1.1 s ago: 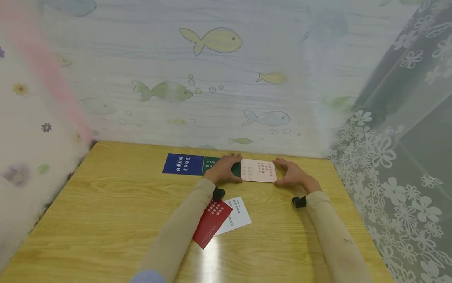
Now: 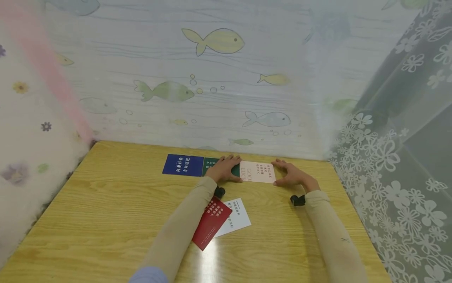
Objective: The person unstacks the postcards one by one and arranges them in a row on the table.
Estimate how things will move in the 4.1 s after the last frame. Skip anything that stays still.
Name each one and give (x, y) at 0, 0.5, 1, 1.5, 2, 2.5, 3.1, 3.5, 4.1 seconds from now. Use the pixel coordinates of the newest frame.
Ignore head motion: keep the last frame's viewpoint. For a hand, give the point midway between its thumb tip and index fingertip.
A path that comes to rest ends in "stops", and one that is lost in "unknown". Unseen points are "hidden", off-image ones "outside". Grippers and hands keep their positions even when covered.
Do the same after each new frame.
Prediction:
red postcard: (211, 224) (211, 224) (211, 224) (209, 227) (210, 229) (208, 234) stops
left hand: (240, 170) (240, 171) (230, 185) (209, 214) (197, 237) (192, 240) (186, 242) stops
right hand: (271, 173) (270, 175) (248, 188) (225, 216) (222, 221) (224, 237) (222, 227) (222, 229) (228, 229)

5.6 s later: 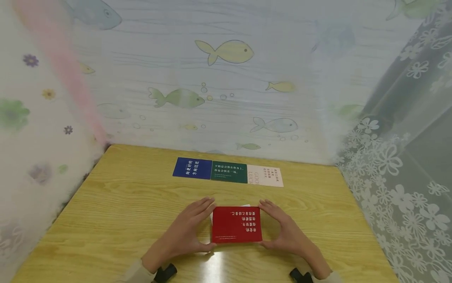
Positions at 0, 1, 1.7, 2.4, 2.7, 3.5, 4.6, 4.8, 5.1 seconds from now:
red postcard: (237, 224) (257, 222) (263, 218) (273, 212) (277, 208) (289, 197) (298, 188) (299, 187) (300, 184)
left hand: (215, 224) (236, 220) (243, 216) (254, 210) (258, 206) (271, 194) (281, 186) (281, 185) (282, 182)
right hand: (255, 223) (275, 223) (281, 219) (289, 215) (293, 211) (304, 198) (311, 190) (311, 189) (313, 185)

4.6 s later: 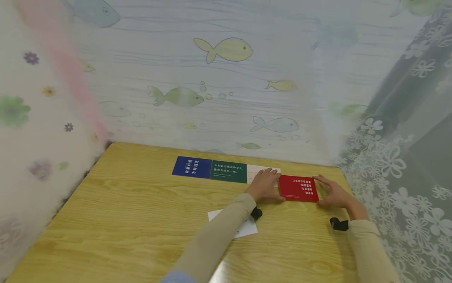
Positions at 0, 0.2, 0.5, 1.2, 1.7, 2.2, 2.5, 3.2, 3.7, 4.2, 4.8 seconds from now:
red postcard: (298, 189) (299, 188) (300, 185) (301, 181) stops
white postcard: (234, 224) (234, 224) (234, 224) (234, 224) (234, 224) (234, 224) (234, 224) (231, 224) (231, 225) (223, 228) (221, 228)
left hand: (281, 187) (281, 186) (282, 182) (285, 179) (284, 177) (279, 185) (264, 197) (229, 226) (212, 230) (206, 226) (204, 225)
right hand: (312, 191) (312, 190) (314, 187) (315, 184) (316, 181) (304, 178) (287, 188) (248, 217) (245, 221) (237, 227) (239, 228)

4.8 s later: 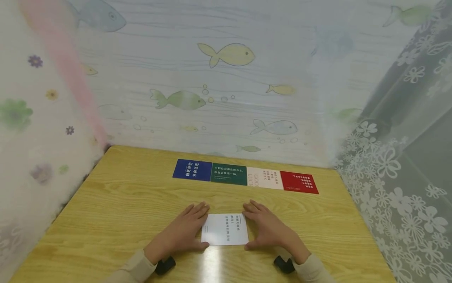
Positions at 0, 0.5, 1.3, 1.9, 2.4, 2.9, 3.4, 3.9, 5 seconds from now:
white postcard: (225, 230) (224, 230) (223, 231) (222, 234) (222, 235) (222, 234) (222, 232) (223, 228) (218, 214)
left hand: (207, 228) (206, 227) (203, 230) (203, 232) (202, 232) (202, 232) (200, 231) (201, 226) (196, 213)
right hand: (241, 230) (241, 230) (240, 232) (241, 234) (239, 237) (239, 235) (239, 233) (241, 229) (237, 216)

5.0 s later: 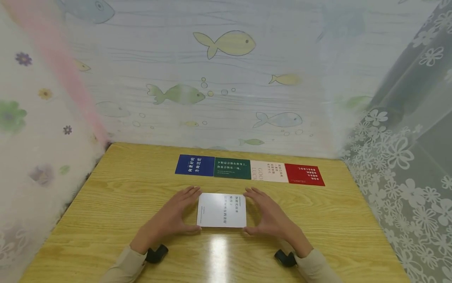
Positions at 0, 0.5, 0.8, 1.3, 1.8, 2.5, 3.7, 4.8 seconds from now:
white postcard: (222, 210) (217, 207) (212, 205) (206, 199) (197, 194) (187, 184) (172, 171) (159, 165)
left hand: (199, 210) (195, 207) (191, 204) (184, 199) (176, 193) (166, 185) (154, 171) (141, 164)
right hand: (241, 212) (236, 208) (231, 206) (224, 201) (216, 195) (205, 185) (188, 171) (175, 166)

